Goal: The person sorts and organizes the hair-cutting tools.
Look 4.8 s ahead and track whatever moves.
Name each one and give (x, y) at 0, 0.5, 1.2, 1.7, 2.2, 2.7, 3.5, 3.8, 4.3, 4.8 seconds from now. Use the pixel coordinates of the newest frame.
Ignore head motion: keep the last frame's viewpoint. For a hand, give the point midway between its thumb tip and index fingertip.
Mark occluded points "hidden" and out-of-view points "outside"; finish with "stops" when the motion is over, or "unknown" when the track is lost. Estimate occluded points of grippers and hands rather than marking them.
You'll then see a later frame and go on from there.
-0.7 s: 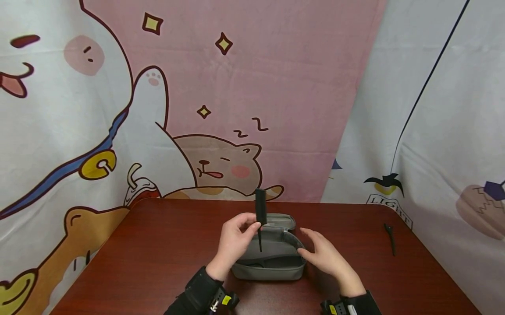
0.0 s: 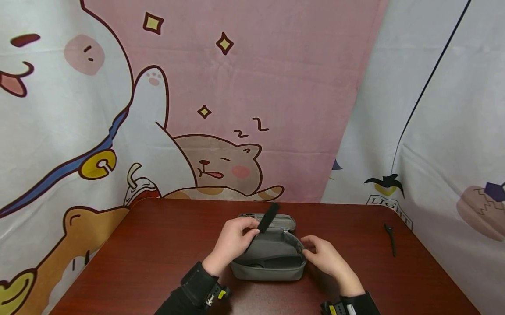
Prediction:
black tail comb: (264, 224) (265, 234) (272, 246) (272, 251) stops
left hand: (263, 231) (263, 238) (267, 246) (269, 251) (269, 253) (268, 253) (269, 248) (267, 245) (260, 237) (251, 232)
right hand: (305, 248) (305, 250) (305, 250) (305, 250) (305, 250) (304, 251) (303, 249) (305, 245) (309, 238) (316, 231)

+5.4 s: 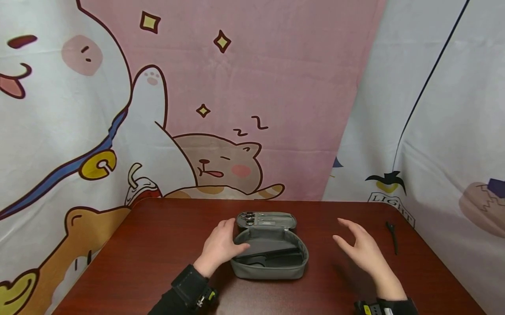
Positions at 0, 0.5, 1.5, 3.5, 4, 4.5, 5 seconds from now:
black hair clip: (394, 237) (394, 237) (394, 232) hidden hidden (376, 225) (360, 223)
left hand: (243, 233) (243, 238) (242, 244) stops
right hand: (340, 229) (363, 227) (397, 232) unknown

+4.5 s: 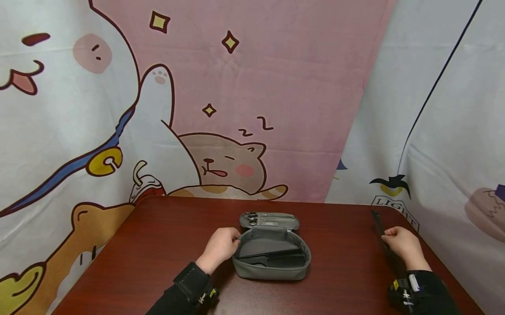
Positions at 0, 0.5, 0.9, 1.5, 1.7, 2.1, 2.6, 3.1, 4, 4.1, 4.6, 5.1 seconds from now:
black hair clip: (380, 227) (364, 225) (346, 222) (332, 219) (327, 218) (318, 217) (308, 218) (301, 220) (282, 231) (282, 233) (281, 235) (281, 237)
left hand: (242, 242) (242, 243) (242, 243) (242, 243) (242, 243) (242, 243) (242, 242) (253, 227) (283, 223) (285, 226) (285, 231) (286, 234)
right hand: (391, 238) (372, 233) (353, 232) (336, 228) (331, 227) (321, 226) (310, 228) (303, 229) (286, 244) (285, 246) (285, 250) (285, 251)

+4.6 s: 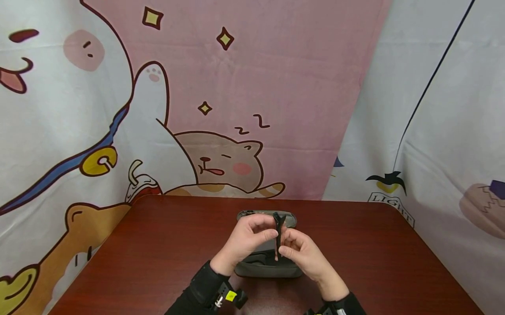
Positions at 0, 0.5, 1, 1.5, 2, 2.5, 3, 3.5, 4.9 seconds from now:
black hair clip: (279, 234) (278, 235) (273, 227) (275, 227) (277, 228) (278, 227) (284, 228) (282, 229) (268, 238)
left hand: (282, 230) (283, 233) (276, 223) (272, 218) (274, 221) (273, 224) (257, 224) (243, 233) (236, 241)
right hand: (282, 248) (282, 249) (285, 235) (280, 236) (281, 235) (286, 233) (294, 235) (295, 236) (277, 235)

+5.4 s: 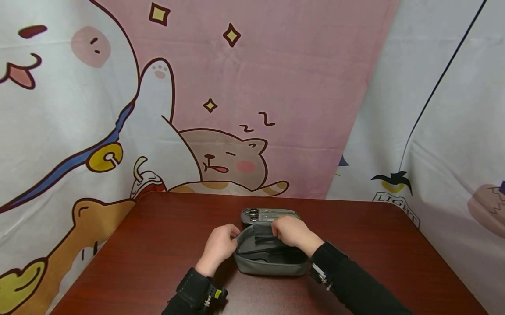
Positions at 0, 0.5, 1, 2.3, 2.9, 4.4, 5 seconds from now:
left hand: (241, 239) (241, 239) (241, 238) (241, 217) (247, 220) (244, 216) (243, 217)
right hand: (280, 236) (281, 234) (290, 224) (306, 220) (301, 224) (303, 217) (305, 219)

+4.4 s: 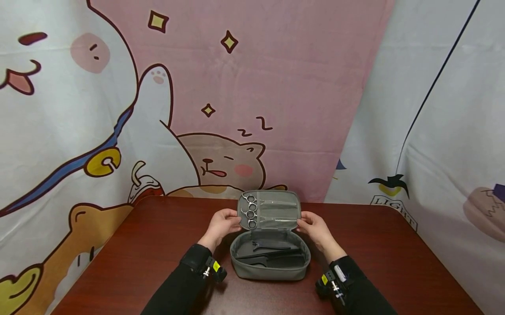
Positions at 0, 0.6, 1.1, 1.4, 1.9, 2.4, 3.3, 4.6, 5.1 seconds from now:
grey zippered tool case: (270, 241) (270, 243) (270, 249) (270, 252) (271, 252) (271, 253) (271, 253) (270, 253) (263, 250)
left hand: (242, 219) (241, 221) (240, 225) (240, 228) (241, 234) (241, 238) (245, 241) (241, 250) (239, 228)
right hand: (301, 220) (303, 222) (305, 228) (304, 230) (305, 238) (305, 243) (298, 235) (293, 240) (292, 250)

